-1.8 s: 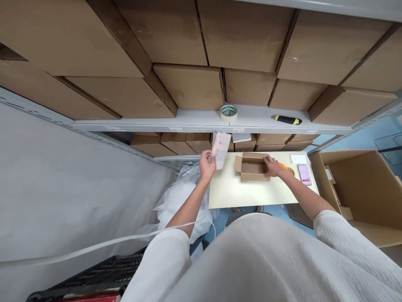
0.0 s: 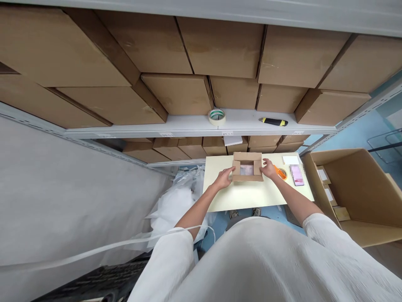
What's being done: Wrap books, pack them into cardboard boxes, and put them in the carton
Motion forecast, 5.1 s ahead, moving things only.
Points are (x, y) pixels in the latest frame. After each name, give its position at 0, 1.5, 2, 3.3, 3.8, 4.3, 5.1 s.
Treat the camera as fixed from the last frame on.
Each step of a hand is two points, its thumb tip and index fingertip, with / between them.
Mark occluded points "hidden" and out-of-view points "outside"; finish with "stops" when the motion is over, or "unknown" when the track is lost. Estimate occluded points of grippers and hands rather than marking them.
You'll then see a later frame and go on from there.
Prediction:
orange and blue tape dispenser: (280, 173) (274, 171) (275, 170) (252, 165) (250, 166) stops
left hand: (231, 180)/(235, 168) (239, 177)/(238, 168) (238, 177)/(238, 168) (238, 164)/(236, 163) (241, 166)/(235, 160) (234, 166)/(228, 160) (227, 169)/(224, 165)
right hand: (261, 168)/(262, 160) (274, 176)/(276, 174) (276, 175)/(276, 172) (259, 164)/(260, 165) (253, 171)/(257, 167) (259, 174)/(257, 167) (256, 173)/(255, 166)

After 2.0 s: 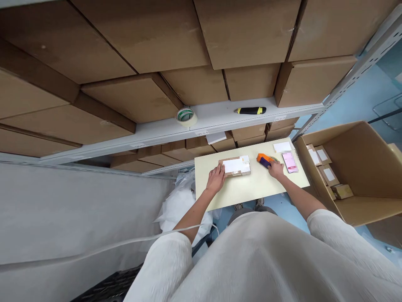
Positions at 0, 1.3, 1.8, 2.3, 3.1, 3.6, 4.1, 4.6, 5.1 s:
orange and blue tape dispenser: (266, 161) (236, 162) (235, 162) (234, 163) (235, 161) (236, 161) (235, 163) (251, 161) (269, 159)
left hand: (225, 175)/(225, 166) (222, 162)/(221, 161) (225, 164)/(219, 159) (219, 164)/(213, 160) (215, 168)/(211, 164) (220, 169)/(218, 164) (227, 175)/(226, 160) stops
right hand: (267, 166)/(267, 163) (242, 160)/(244, 161) (237, 168)/(242, 163) (244, 170)/(242, 163) (241, 169)/(240, 162) (241, 168)/(240, 161) (240, 168)/(238, 162) (259, 166)/(256, 160) (279, 163)/(276, 158)

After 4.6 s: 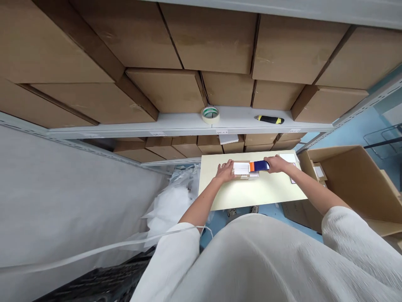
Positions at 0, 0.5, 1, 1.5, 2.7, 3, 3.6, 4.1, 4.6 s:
orange and blue tape dispenser: (259, 166) (275, 167) (265, 168) (262, 170) (275, 169) stops
left hand: (235, 176)/(236, 163) (234, 176)/(235, 163) (236, 177)/(235, 162) (237, 177)/(236, 163) (237, 178)/(236, 163) (243, 176)/(245, 164) (271, 170)/(274, 164) (282, 167)/(282, 162) (282, 167)/(282, 163)
right hand: (268, 171)/(266, 166) (286, 171)/(284, 166) (275, 172)/(271, 165) (269, 174)/(266, 168) (276, 176)/(277, 174) (283, 177)/(283, 175) (301, 173)/(300, 171) (298, 163)/(295, 160) (296, 161)/(294, 159)

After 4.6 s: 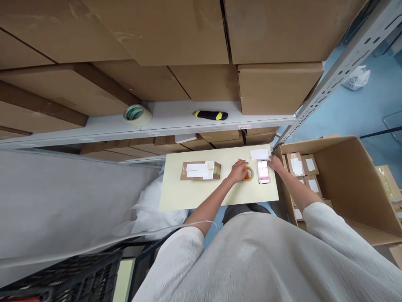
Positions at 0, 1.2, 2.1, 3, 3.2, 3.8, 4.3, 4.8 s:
white adhesive label: (259, 154) (263, 155) (237, 145) (209, 166) (202, 172) (197, 172) stops
left hand: (245, 170)/(248, 164) (258, 157)/(260, 152) (231, 152)/(234, 148) (192, 164)/(195, 162) (190, 171)/(189, 167) (187, 174)/(187, 169) (188, 176)/(191, 172) (196, 184)/(199, 171)
right hand: (269, 161)/(269, 157) (264, 154)/(264, 151) (274, 158)/(270, 154) (216, 165)/(219, 162) (207, 172)/(210, 168) (206, 172)/(207, 163) (207, 173)/(207, 166) (197, 186)/(202, 171)

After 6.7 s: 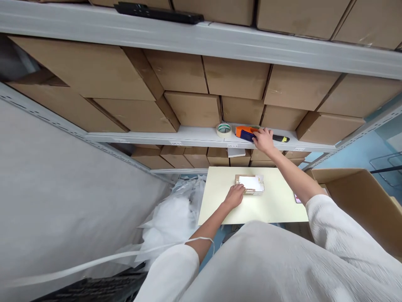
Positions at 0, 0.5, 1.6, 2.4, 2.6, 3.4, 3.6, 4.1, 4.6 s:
small cardboard box: (250, 184) (249, 183) (344, 184) (347, 216) (335, 216) (332, 213) (338, 212) (347, 215) hidden
white adhesive label: (249, 182) (249, 183) (338, 183) (345, 215) (333, 215) (332, 212) (338, 211) (348, 216) hidden
left hand: (241, 194)/(247, 191) (240, 193)/(239, 181) (321, 185)/(323, 176) (334, 207)/(337, 202) (325, 210)/(327, 204) (323, 208)/(323, 206) (328, 205)/(329, 204) (312, 192)/(316, 191) (279, 188)/(280, 183)
right hand: (251, 137)/(252, 132) (261, 187)/(262, 182) (347, 200)/(355, 191) (349, 227)/(353, 228) (335, 226)/(336, 226) (329, 220)/(327, 219) (336, 218)/(333, 217) (335, 201)/(331, 198) (299, 188)/(295, 187)

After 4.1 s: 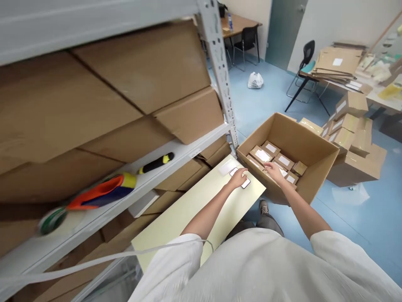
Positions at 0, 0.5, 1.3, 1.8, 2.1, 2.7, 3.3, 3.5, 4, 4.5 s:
small blue and yellow picture book: hidden hidden outside outside outside outside hidden hidden outside (159, 299)
left hand: (246, 175)/(249, 170) (212, 204)/(212, 196) outside outside outside outside unknown
right hand: (265, 168)/(263, 165) (229, 186)/(228, 186) outside outside unknown

